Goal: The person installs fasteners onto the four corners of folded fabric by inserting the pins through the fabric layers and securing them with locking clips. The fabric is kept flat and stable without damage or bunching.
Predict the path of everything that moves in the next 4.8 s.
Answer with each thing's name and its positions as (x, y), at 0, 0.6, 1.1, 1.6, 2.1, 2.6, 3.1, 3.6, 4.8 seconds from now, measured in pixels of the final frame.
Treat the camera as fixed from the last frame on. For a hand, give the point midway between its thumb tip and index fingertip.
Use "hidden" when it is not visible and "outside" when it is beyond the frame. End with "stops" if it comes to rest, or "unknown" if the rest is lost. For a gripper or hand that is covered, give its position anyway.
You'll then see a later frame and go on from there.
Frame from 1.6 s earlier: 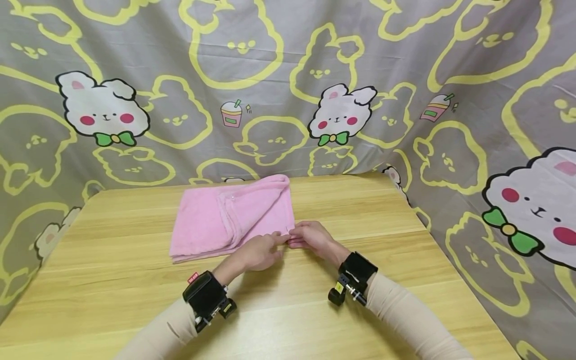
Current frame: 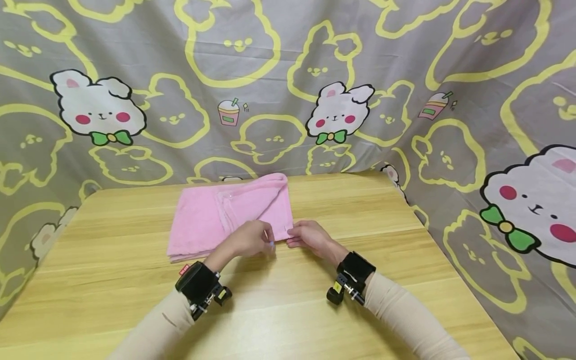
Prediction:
small blue locking clip: (272, 245) (278, 221) (279, 224) (280, 226) (280, 226) (283, 227) (283, 227) (285, 229) (283, 222)
left hand: (272, 249) (279, 225) (281, 227) (281, 228) (281, 228) (284, 227) (284, 228) (286, 230) (273, 229)

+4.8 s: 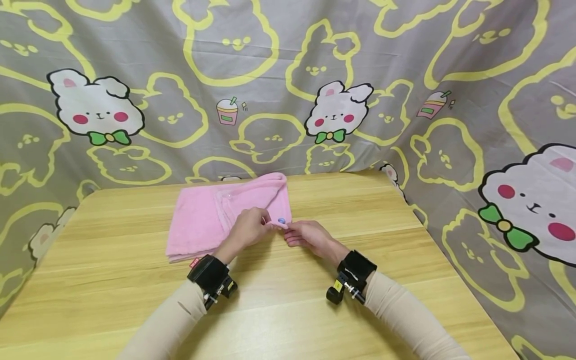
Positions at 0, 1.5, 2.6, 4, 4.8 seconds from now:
left hand: (272, 229) (227, 213) (233, 207) (270, 237) (242, 233)
right hand: (285, 229) (285, 232) (278, 211) (291, 212) (279, 215)

